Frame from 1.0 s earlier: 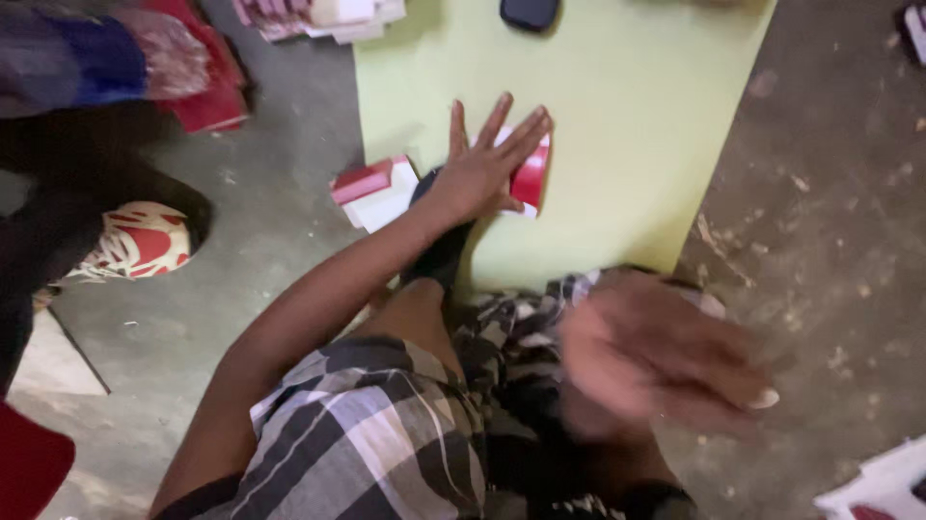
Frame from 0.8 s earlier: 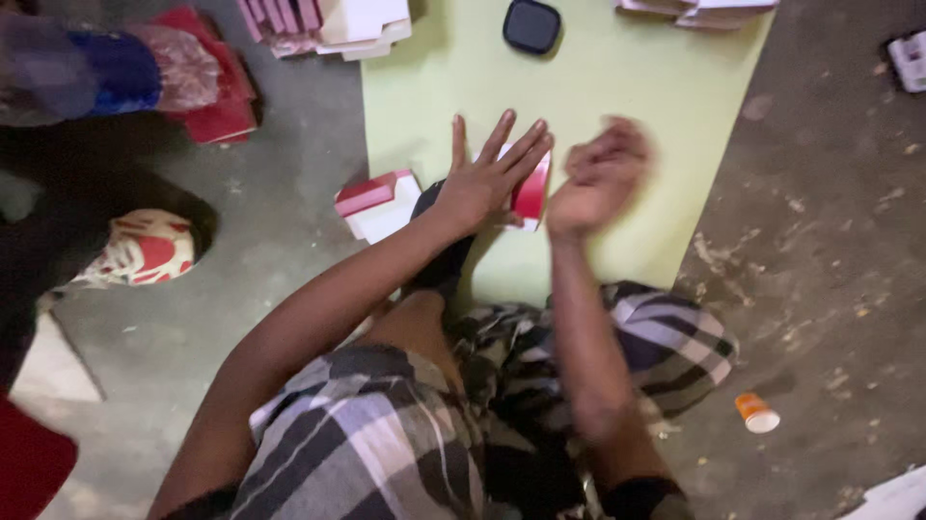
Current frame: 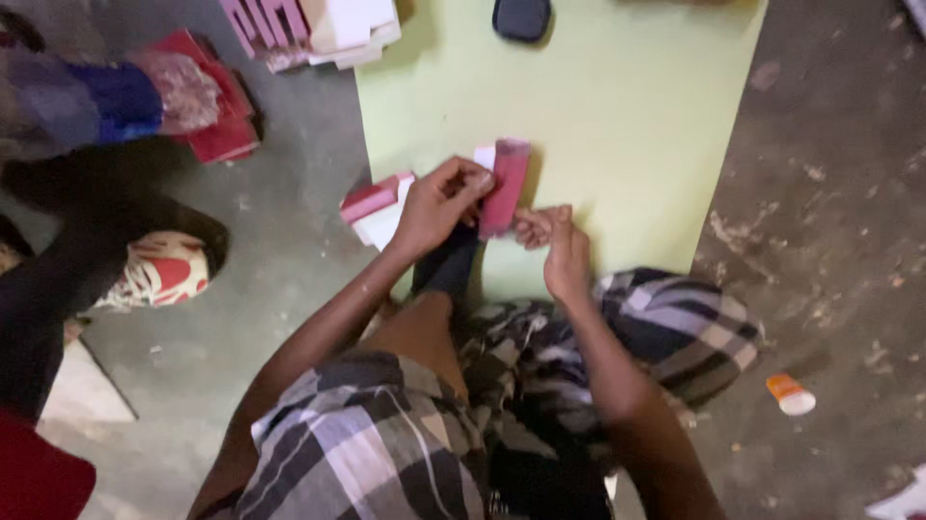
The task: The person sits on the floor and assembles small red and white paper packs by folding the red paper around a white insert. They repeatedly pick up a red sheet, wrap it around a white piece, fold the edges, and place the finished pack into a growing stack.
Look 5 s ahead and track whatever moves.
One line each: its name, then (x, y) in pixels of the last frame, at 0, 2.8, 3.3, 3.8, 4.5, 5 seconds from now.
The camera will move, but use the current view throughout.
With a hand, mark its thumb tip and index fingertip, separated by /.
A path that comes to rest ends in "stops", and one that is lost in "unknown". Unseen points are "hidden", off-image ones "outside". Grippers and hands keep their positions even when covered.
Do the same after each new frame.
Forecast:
folded red and white paper pack: (501, 188) outside hidden hidden hidden hidden
red and white flapped paper pack blank: (376, 209) (376, 209) (388, 211) (482, 229) (525, 219) (531, 174)
left hand: (486, 178)/(486, 175) outside (377, 209)/(360, 169) (458, 196)/(476, 166) (522, 184)/(521, 161) (511, 154)/(496, 110)
right hand: (572, 204)/(522, 213) outside (503, 207)/(504, 198) (516, 210)/(518, 175) (537, 194)/(552, 166) (556, 167)/(555, 150)

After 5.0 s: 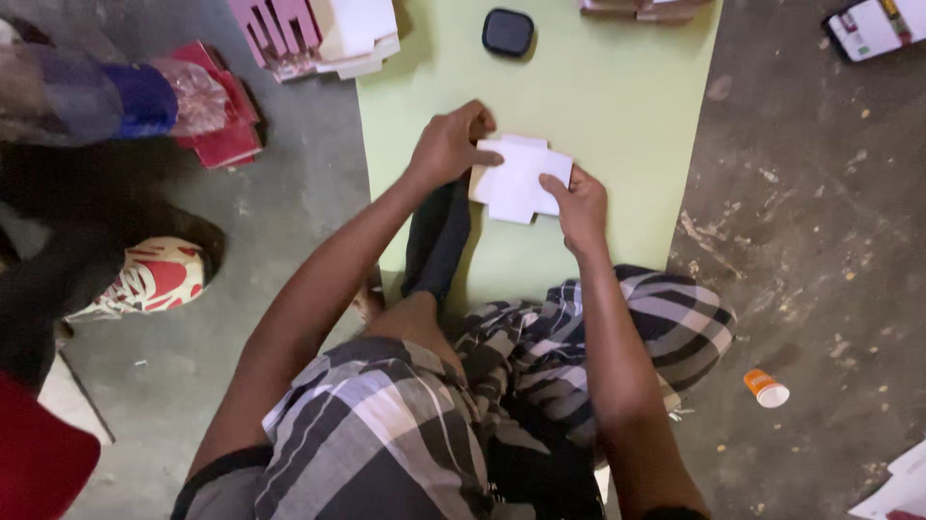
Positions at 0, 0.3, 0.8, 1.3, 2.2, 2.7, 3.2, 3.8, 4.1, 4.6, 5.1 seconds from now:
red and white flapped paper pack blank: (519, 179) (519, 186) (474, 188) (493, 184) (477, 187) (471, 188) (479, 185) stops
left hand: (499, 165)/(485, 125) (485, 169)/(475, 138) (475, 197)/(483, 188) (496, 228)/(501, 202) (494, 205)/(492, 191) (483, 203)/(489, 186) (484, 195)/(489, 186) (481, 189)/(485, 180) (484, 190)/(488, 185) stops
right hand: (540, 178)/(538, 163) (532, 180)/(529, 165) (497, 215)/(492, 213) (540, 214)/(548, 207) (587, 431)/(549, 452) (528, 203)/(531, 190) (515, 195)/(532, 167) (517, 181)/(527, 162) (512, 186)/(528, 161) (512, 180)/(523, 164) (515, 179)/(530, 160)

